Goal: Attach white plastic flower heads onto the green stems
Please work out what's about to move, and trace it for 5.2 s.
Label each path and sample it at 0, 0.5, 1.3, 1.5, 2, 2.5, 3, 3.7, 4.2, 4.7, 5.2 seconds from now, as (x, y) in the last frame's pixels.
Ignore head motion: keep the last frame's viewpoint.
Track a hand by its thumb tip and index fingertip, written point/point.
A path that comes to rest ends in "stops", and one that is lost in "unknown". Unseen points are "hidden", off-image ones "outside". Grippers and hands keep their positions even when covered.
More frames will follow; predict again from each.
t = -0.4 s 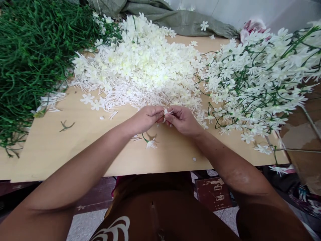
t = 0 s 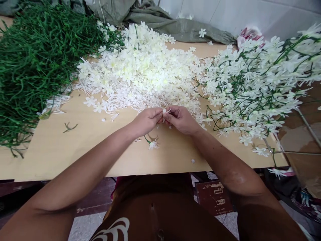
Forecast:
green stem with white blossom: (146, 139) (143, 136) (145, 134) (145, 135) (141, 136) (140, 136) (143, 135) (192, 99) hidden hidden hidden
white plastic flower head: (165, 112) (166, 110) (169, 108) (168, 109) (167, 110) (165, 111) (162, 111) (226, 85) hidden hidden hidden
left hand: (165, 115)/(158, 122) (167, 109)/(160, 119) (162, 112)/(161, 118) (164, 110)/(161, 118) (169, 111)/(158, 121) (171, 115)/(158, 124) (168, 112)/(156, 121) (166, 103)/(165, 113) (171, 115)/(167, 121) (153, 100)/(154, 108) (156, 100)/(158, 92)
right hand: (159, 116)/(164, 120) (161, 117)/(165, 111) (167, 108)/(168, 114) (166, 110)/(169, 113) (163, 117)/(168, 117) (164, 116)/(167, 117) (161, 112)/(168, 116) (222, 88)/(222, 98) (239, 87)/(237, 81) (172, 90)/(170, 91) (154, 95)/(157, 98)

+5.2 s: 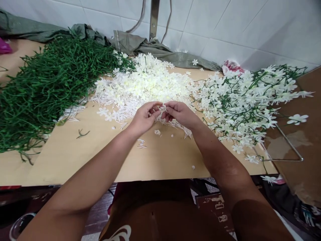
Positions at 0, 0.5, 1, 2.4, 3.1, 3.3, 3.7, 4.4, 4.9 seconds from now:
white plastic flower head: (163, 108) (160, 111) (155, 108) (163, 116) (159, 112) (155, 108) (156, 110) (160, 116) (161, 116)
white plastic flower head: (157, 133) (157, 133) (165, 121) (167, 123) (181, 100) hidden hidden hidden hidden
left hand: (161, 112)/(163, 106) (160, 110)/(155, 110) (157, 112)/(156, 109) (169, 118)/(165, 117) (164, 111)/(160, 111) (157, 105)/(151, 106) (155, 112)/(154, 110) (161, 116)/(160, 114) (163, 115)/(160, 113)
right hand: (160, 108)/(162, 111) (160, 109)/(163, 108) (167, 123)/(164, 122) (164, 115)/(169, 114) (181, 102)/(184, 99) (178, 108)/(175, 105) (164, 121)/(160, 124) (164, 116)/(164, 117) (163, 117)/(164, 119)

